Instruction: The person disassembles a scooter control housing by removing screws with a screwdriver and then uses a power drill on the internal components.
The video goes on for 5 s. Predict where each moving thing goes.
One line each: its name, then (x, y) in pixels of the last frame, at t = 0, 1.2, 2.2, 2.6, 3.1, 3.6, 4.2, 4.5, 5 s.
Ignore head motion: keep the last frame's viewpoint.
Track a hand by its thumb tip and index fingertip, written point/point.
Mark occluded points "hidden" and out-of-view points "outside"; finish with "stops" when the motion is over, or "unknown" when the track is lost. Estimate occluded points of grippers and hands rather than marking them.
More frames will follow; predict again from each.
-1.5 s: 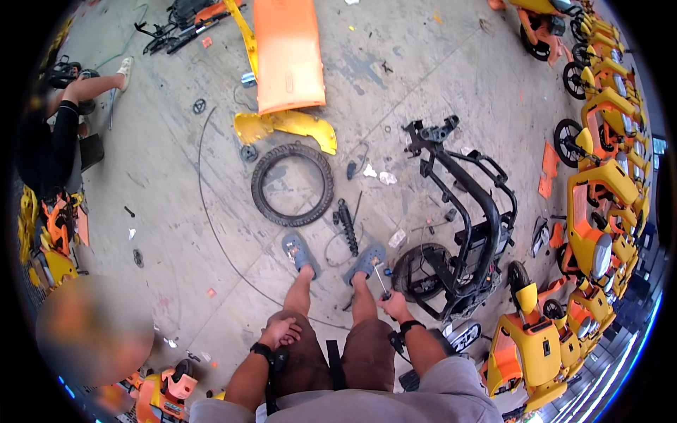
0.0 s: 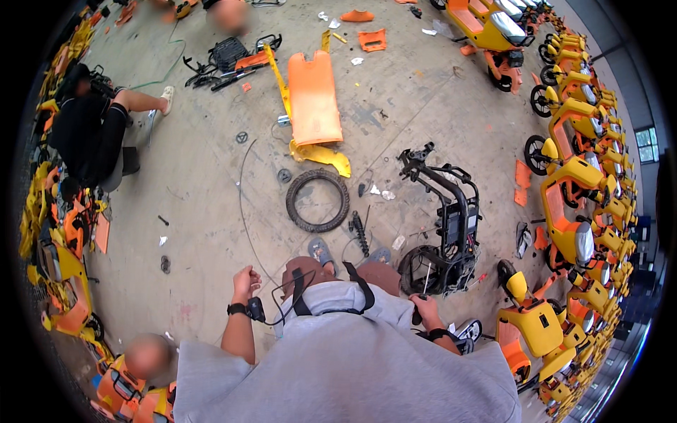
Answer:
screwdriver with black and red handle: (423, 296) (425, 304) (402, 347) (335, 383) (259, 377) (306, 405) (305, 411) outside outside
left hand: (250, 266)/(254, 273) (261, 276)/(264, 281) (285, 252)/(283, 257) (286, 224)/(281, 226) (355, 260)/(348, 260) (353, 288)/(347, 286) (404, 350)/(400, 347) (418, 365)/(414, 363) (442, 373)/(437, 373)
right hand: (412, 297)/(411, 300) (418, 302)/(415, 301) (394, 344)/(392, 346) (335, 377)/(325, 378) (261, 370)/(256, 369) (313, 402)/(309, 400) (309, 411)/(309, 410) (321, 421)/(321, 420) outside

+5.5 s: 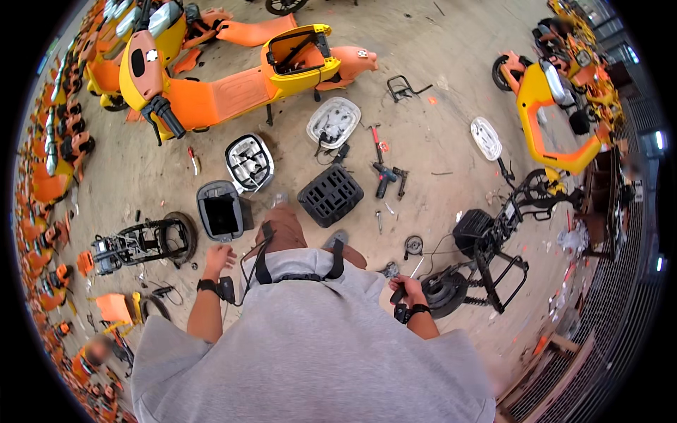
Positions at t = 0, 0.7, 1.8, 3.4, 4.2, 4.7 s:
screwdriver with black and red handle: (404, 286) (406, 228) (355, 97) (346, 100) (369, 105) (367, 104)
left hand: (229, 246)/(232, 251) (253, 155)/(256, 162) (301, 112)/(303, 114) (237, 182)/(236, 187) (327, 128)/(330, 131) (339, 125)/(341, 128)
right hand: (398, 277)/(395, 277) (402, 224)/(399, 227) (353, 88)/(352, 91) (351, 83)/(349, 85) (372, 91)/(369, 92) (368, 89)/(362, 90)

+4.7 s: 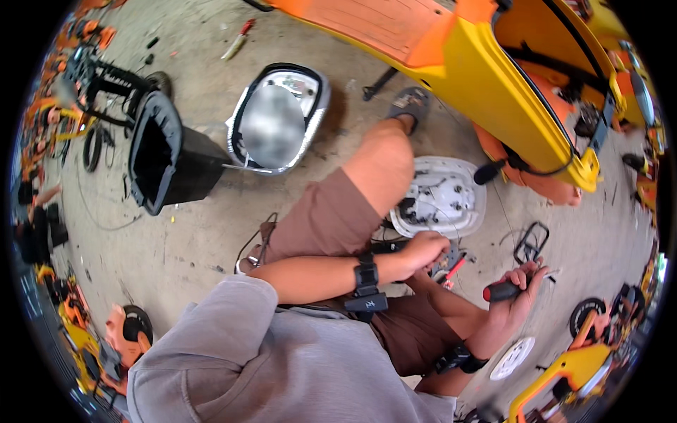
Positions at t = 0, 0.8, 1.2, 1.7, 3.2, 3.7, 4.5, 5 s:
screwdriver with black and red handle: (517, 284) (509, 278) (503, 269) (488, 270) (472, 260) (471, 257) (466, 255) (471, 268)
left hand: (447, 244)/(444, 252) (444, 231)/(441, 240) (454, 225)/(451, 232) (469, 253)/(481, 243) (461, 232)/(472, 224) (456, 225)/(464, 217) (453, 221)/(455, 215) (466, 234)/(466, 229)
right hand: (547, 272)/(541, 257) (530, 256)/(527, 249) (510, 247)/(510, 233) (478, 255)/(480, 248) (464, 266)/(476, 249) (464, 262)/(476, 250) (463, 266)/(475, 254) (467, 268)/(471, 257)

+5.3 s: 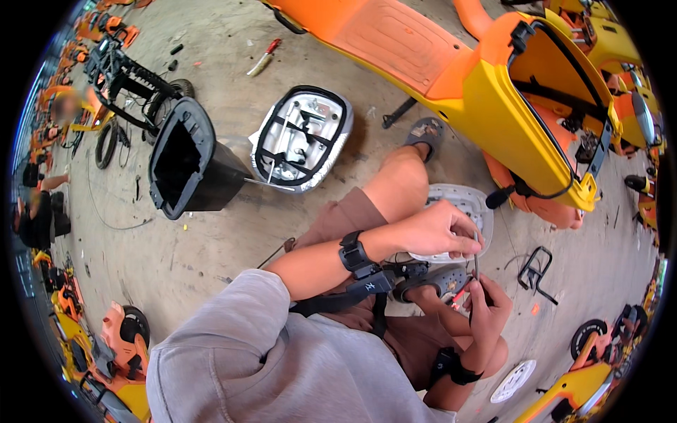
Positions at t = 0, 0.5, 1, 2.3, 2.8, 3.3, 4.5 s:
screwdriver with black and red handle: (478, 280) (473, 282) (474, 277) (466, 281) (466, 270) (461, 286) (451, 278)
left hand: (479, 250)/(478, 247) (476, 248)/(477, 246) (478, 242)/(471, 247) (479, 241)/(479, 246) (479, 234)/(473, 237) (476, 239)/(481, 245) (466, 208)/(478, 224)
right hand: (472, 284)/(473, 275) (471, 281)/(469, 272) (474, 277)/(472, 267) (468, 276)/(458, 269) (468, 269)/(461, 262) (469, 277)/(450, 273) (455, 265)/(439, 261)

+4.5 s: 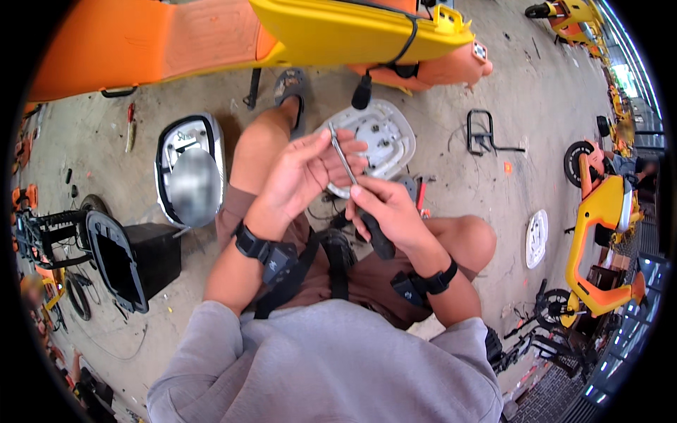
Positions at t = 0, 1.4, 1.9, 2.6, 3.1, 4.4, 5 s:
screwdriver with black and red handle: (362, 203) (348, 186) (344, 191) (334, 182) (373, 172) (473, 190) (435, 201)
small black control housing with cable: hidden (340, 173) (340, 173) (340, 173) (340, 173) (340, 173) (323, 172)
left hand: (322, 131)/(351, 136) (313, 137)/(324, 144) (309, 140)/(323, 139) (298, 127)/(304, 131) (313, 139)/(319, 146) (375, 199)/(375, 203) (321, 172)/(313, 160)
right hand: (355, 189)/(340, 195) (352, 191)/(345, 186) (351, 199)/(336, 206) (349, 193)/(338, 183) (360, 181)/(351, 173) (484, 163)/(465, 156) (454, 157)/(439, 150)

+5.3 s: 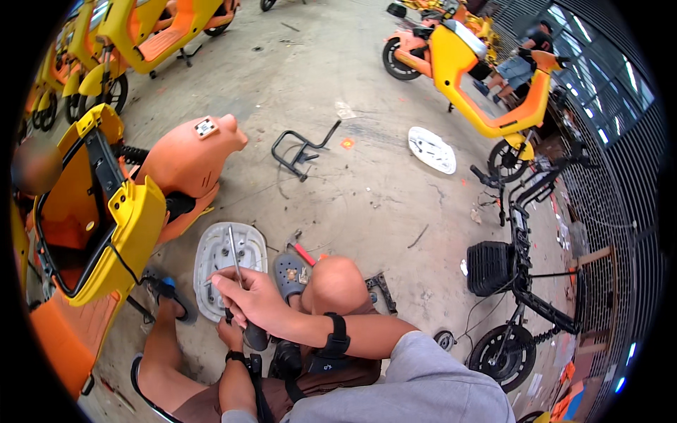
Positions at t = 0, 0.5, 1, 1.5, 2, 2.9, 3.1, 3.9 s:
screwdriver with black and red handle: (242, 291) (238, 285) (249, 279) (267, 306) (248, 250) (239, 253) (236, 259) (235, 261)
small black control housing with cable: (228, 315) (226, 311) (223, 305) (214, 270) (191, 264) (191, 286) (199, 286) (194, 289)
left hand: (235, 318)/(230, 318) (234, 307)/(230, 313) (224, 288)/(221, 299) (220, 264)/(221, 271) (192, 256)/(199, 250) (213, 288)/(209, 278) (221, 290)/(215, 279) (214, 294)/(201, 277)
right hand: (218, 279)/(211, 283) (213, 274)/(209, 278) (226, 267)/(220, 272) (245, 268)/(245, 283) (219, 219)/(212, 229) (214, 264)/(211, 251) (216, 280)/(213, 264) (206, 252)/(210, 262)

